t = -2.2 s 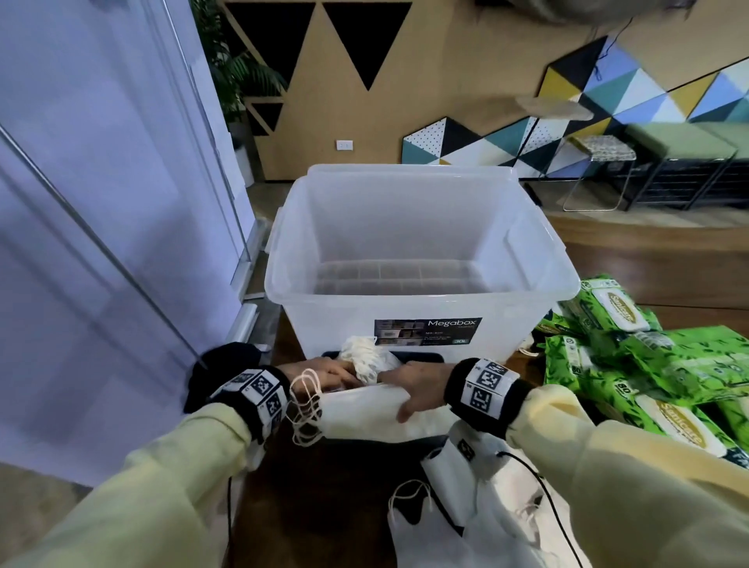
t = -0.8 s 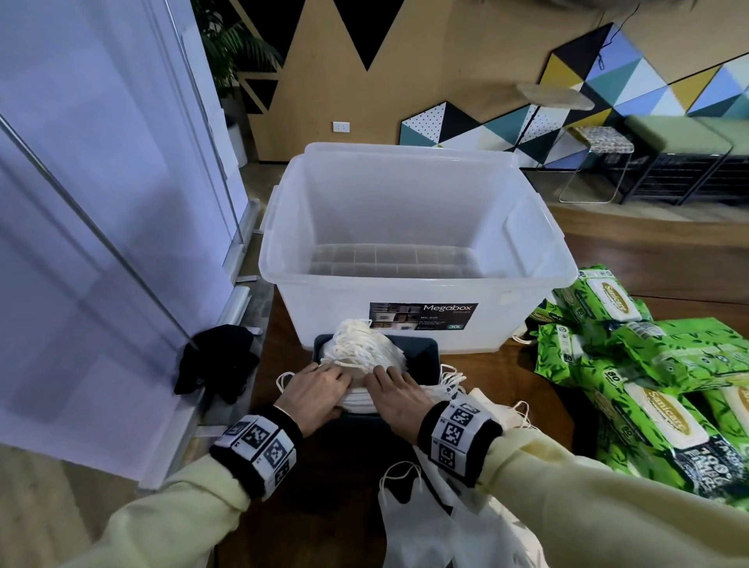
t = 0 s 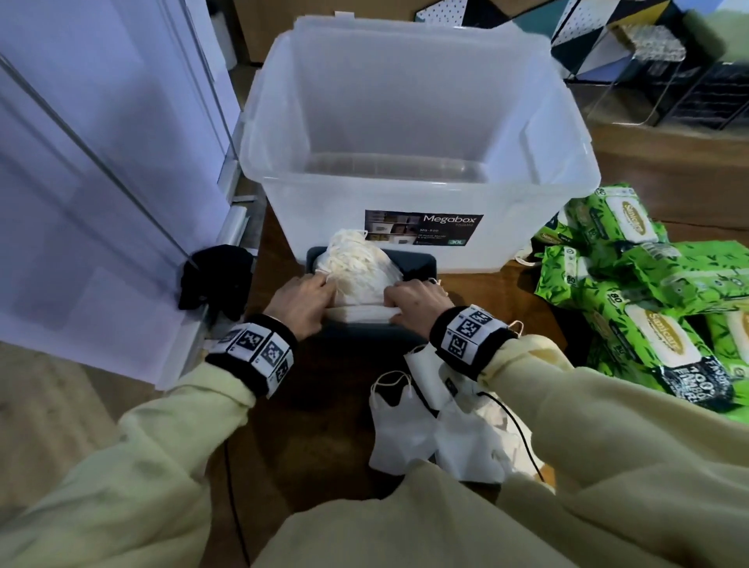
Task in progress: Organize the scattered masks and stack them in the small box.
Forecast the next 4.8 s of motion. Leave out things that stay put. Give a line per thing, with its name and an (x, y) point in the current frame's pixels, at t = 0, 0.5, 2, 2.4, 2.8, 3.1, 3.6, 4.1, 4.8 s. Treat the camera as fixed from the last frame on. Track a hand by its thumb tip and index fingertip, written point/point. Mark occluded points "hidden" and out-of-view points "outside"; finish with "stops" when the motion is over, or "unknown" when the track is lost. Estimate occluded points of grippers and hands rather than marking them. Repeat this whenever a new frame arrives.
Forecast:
white folded mask: hidden hidden (365, 411) (374, 421) (384, 421) (386, 420) (399, 439) (366, 437) (358, 426)
white folded mask: (468, 445) (468, 445) (495, 476) (489, 474) (485, 469) (529, 504) (465, 481) hidden hidden
white folded mask: (428, 375) (428, 375) (428, 375) (428, 375) (428, 375) (428, 375) (428, 375) (432, 372) (455, 373)
left hand: (322, 309)/(332, 286) (321, 309)/(338, 298) (356, 415)/(363, 402) (360, 402)/(371, 404) (369, 406)/(379, 402) (374, 401)/(390, 403) (396, 403)/(417, 417) (351, 421)/(367, 421) (342, 410)/(359, 411)
right hand: (393, 316)/(389, 302) (402, 319)/(395, 308) (482, 455)/(492, 458) (475, 454)/(489, 433) (463, 433)/(478, 403) (474, 444)/(479, 432) (428, 411)/(440, 410) (436, 385)/(435, 378) (474, 371)/(470, 356)

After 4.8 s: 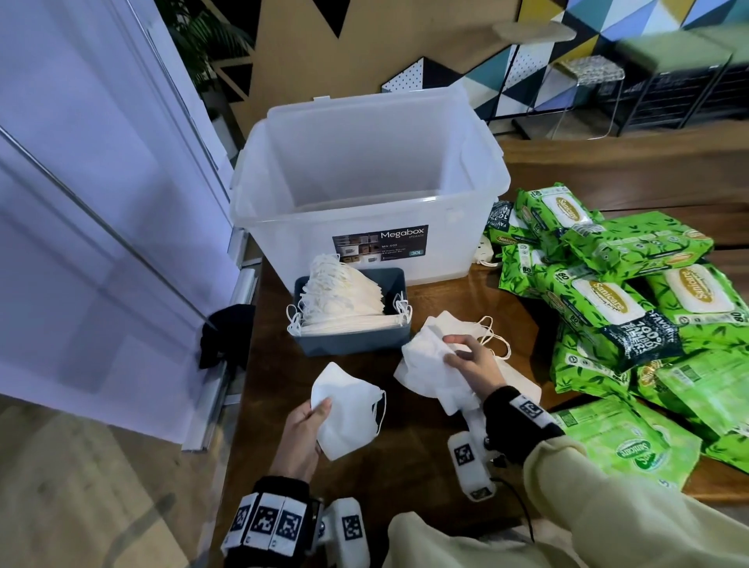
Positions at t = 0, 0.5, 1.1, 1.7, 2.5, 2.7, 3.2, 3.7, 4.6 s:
white folded mask: (345, 411) (361, 405) (366, 402) (368, 391) (343, 389) (345, 388) (358, 384) (371, 378) (378, 396)
white folded mask: (431, 361) (427, 374) (378, 375) (376, 372) hidden hidden hidden hidden hidden
white folded mask: (459, 330) (459, 330) (459, 330) (459, 330) (446, 338) (442, 338) (450, 336) (448, 357) (386, 388)
left hand: (329, 398)/(344, 398) (349, 392)/(359, 393) (351, 373)/(360, 370) (337, 362)/(366, 370) (336, 378)/(343, 373) (337, 377)/(347, 371) (349, 375)/(355, 364) (364, 368)/(371, 354) (365, 376)/(374, 371)
right hand: (446, 356)/(440, 344) (432, 385)/(432, 382) (392, 394)/(397, 387) (376, 403)/(383, 398) (452, 335)/(458, 312) (448, 339)/(455, 301) (456, 329)/(455, 323) (446, 339)/(450, 341) (391, 355)/(394, 345)

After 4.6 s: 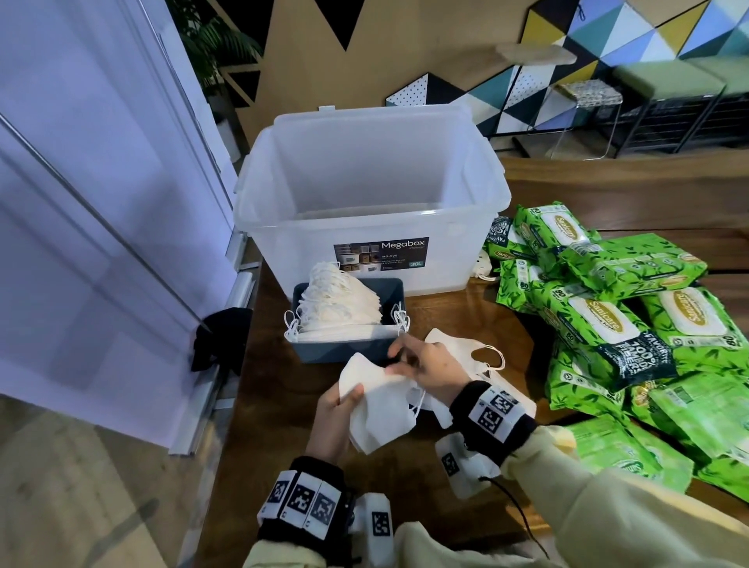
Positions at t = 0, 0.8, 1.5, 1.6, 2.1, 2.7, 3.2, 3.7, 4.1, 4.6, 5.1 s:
white folded mask: (373, 406) (369, 397) (390, 404) (383, 404) (403, 419) (423, 442) (366, 418) (391, 401) (383, 398) (402, 402) (415, 393)
white folded mask: (456, 355) (473, 366) (426, 443) (400, 452) (456, 506) outside hidden hidden hidden hidden hidden
white folded mask: (513, 398) (513, 398) (513, 398) (513, 398) (513, 398) (513, 398) (519, 457) (519, 445) (515, 443) (517, 418) (468, 419)
left hand: (361, 385)/(369, 381) (354, 381)/(363, 371) (360, 363)/(388, 369) (356, 361)/(386, 372) (395, 397)/(409, 395) (411, 411)/(426, 421) (357, 398)/(362, 395) (379, 380)/(386, 375) (370, 376)/(379, 373) (391, 382)/(396, 379) (405, 369)/(412, 363)
right hand: (388, 365)/(391, 355) (454, 349)/(464, 342) (399, 386)/(409, 376) (394, 384)/(407, 375) (401, 395)/(416, 391) (416, 412)/(430, 407) (523, 397)/(518, 376) (507, 421)/(518, 374) (509, 410)/(508, 377) (497, 410)/(501, 399) (437, 393)/(434, 385)

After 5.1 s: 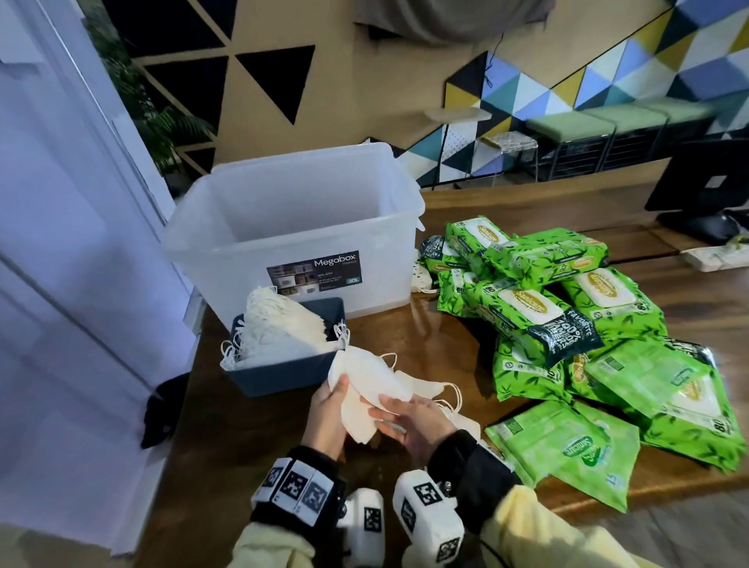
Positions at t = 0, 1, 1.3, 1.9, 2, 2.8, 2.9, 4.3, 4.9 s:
white folded mask: (358, 402) (361, 392) (355, 408) (338, 418) (345, 419) (351, 397) (350, 396) (350, 409) (343, 405)
white folded mask: (370, 377) (367, 388) (360, 404) hidden hidden hidden hidden hidden hidden
white folded mask: (461, 426) (461, 426) (461, 426) (438, 442) (422, 410) (358, 398) (357, 399) hidden hidden
white folded mask: (419, 388) (419, 388) (419, 388) (419, 388) (419, 388) (419, 388) (419, 388) (359, 410) (346, 407)
left hand: (344, 377)/(354, 372) (347, 377)/(354, 377) (338, 390)/(343, 384) (319, 393)/(324, 392) (323, 396)/(330, 394) (321, 380)/(330, 380) (319, 377)/(330, 378) (338, 386)/(344, 377) (328, 381)/(335, 375)
right hand: (378, 396)/(376, 390) (348, 430)/(359, 451) (356, 442)/(369, 462) (449, 422)/(461, 411) (441, 403)/(448, 397) (372, 414)/(396, 406) (368, 414)/(393, 406) (363, 379)/(371, 371) (361, 375)/(374, 381)

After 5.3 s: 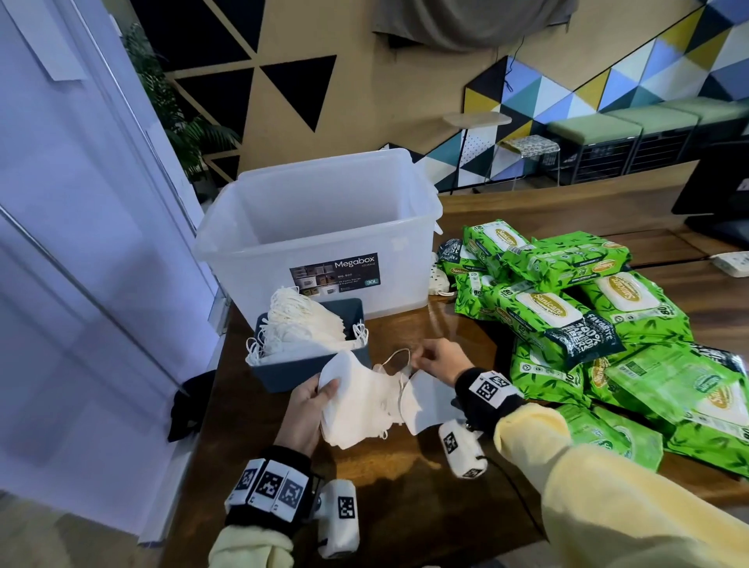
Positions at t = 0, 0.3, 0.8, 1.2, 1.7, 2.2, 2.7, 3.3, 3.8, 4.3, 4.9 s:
white folded mask: (356, 399) (346, 399) (358, 396) (352, 390) (352, 387) (316, 398) (332, 396) (341, 400) (359, 403) (350, 401) (341, 380)
white folded mask: (427, 402) (426, 401) (359, 377) (355, 386) (354, 383) hidden hidden hidden hidden hidden hidden
white folded mask: (392, 392) (392, 392) (392, 392) (392, 392) (392, 392) (390, 400) (396, 397) (377, 464) (372, 409) (351, 406) hidden
left hand: (340, 378)/(347, 370) (330, 378)/(336, 368) (338, 377)/(347, 369) (334, 382)/(343, 371) (323, 363)/(343, 370) (302, 387)/(306, 376) (319, 381)/(323, 372) (349, 381)/(349, 370) (346, 400)/(356, 372) (338, 384)/(346, 379) (333, 369)/(326, 365)
right hand: (408, 363)/(410, 364) (434, 398)/(442, 375) (380, 378)/(359, 356) (378, 414)/(353, 412) (370, 430)/(349, 407) (407, 388)/(399, 379) (416, 408)/(404, 386) (363, 405)/(351, 397) (366, 353)/(364, 347) (355, 350)/(356, 338) (348, 386)/(355, 384)

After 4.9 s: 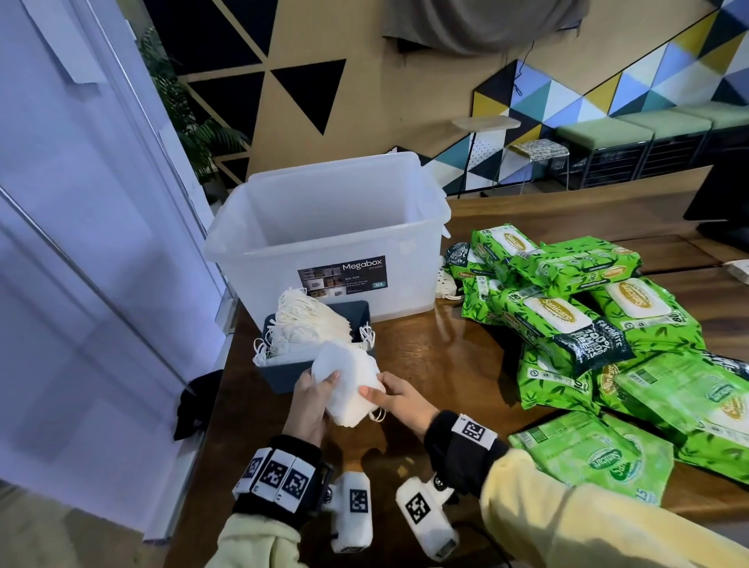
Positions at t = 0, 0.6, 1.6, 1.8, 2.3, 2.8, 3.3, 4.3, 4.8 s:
upright bundle of white masks: (307, 321) (307, 321) (307, 321) (307, 321) (307, 321) (307, 321) (321, 347) (384, 432) (382, 437)
white folded mask: (348, 382) (326, 368) (358, 363) (369, 362) (383, 363) (348, 360) (373, 383) (444, 484) (451, 415)
left hand: (340, 371)/(333, 366) (321, 365)/(312, 353) (349, 371)/(351, 360) (358, 371)/(361, 361) (360, 373)/(356, 366) (287, 335)/(285, 302) (315, 386)/(280, 299) (381, 491)/(361, 377) (376, 487)/(380, 384)
right hand: (355, 388)/(361, 386) (370, 415)/(367, 405) (346, 390)/(334, 403) (350, 393)/(335, 408) (380, 370)/(385, 346) (358, 359)/(353, 349) (388, 397)/(391, 402) (456, 467)/(455, 482) (441, 422)/(430, 397)

